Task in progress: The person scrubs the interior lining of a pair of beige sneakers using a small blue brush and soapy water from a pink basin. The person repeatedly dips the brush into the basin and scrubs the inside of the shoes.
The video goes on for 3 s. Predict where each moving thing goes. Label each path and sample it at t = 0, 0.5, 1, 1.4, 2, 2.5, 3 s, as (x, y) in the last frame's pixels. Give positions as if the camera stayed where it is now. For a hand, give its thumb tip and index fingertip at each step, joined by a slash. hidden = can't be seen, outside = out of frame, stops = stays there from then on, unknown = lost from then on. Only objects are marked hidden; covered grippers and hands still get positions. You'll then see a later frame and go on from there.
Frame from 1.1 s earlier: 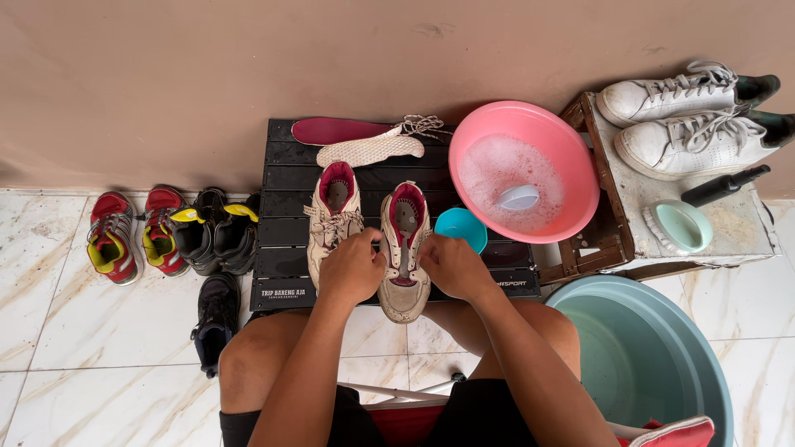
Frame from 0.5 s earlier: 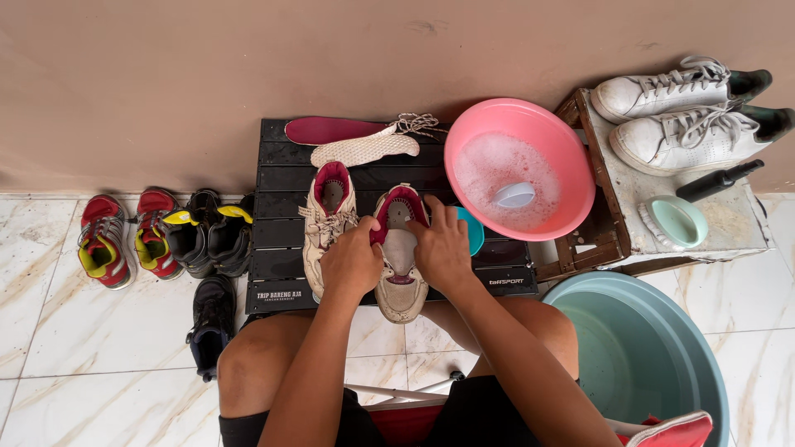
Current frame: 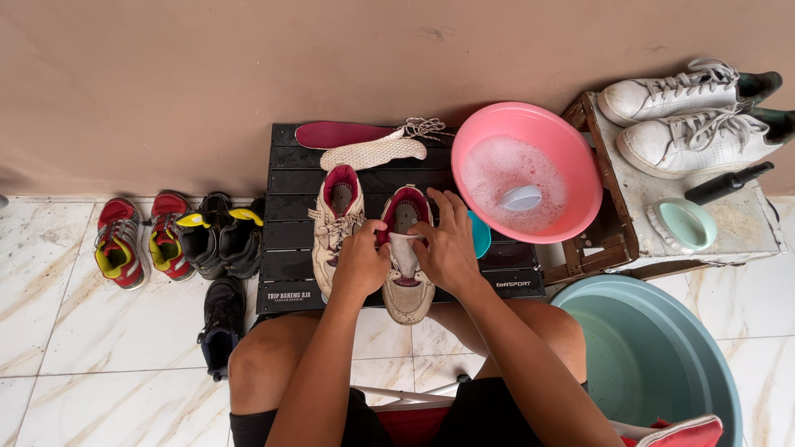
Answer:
unlaced beige sneaker with red lining: (407, 255) (407, 254) (409, 253) (410, 252) (409, 237) (405, 242) (403, 247)
left hand: (385, 246)/(385, 228) (385, 246)/(384, 229) (398, 253)/(390, 226) (405, 274)/(384, 223) (400, 262)/(373, 216) (394, 255)/(378, 227) (393, 255)/(373, 236)
right hand: (415, 240)/(413, 236) (423, 311)/(419, 309) (418, 304)/(416, 305) (424, 258)/(435, 252) (437, 243)/(431, 229) (429, 242)/(422, 231) (418, 242)/(420, 235)

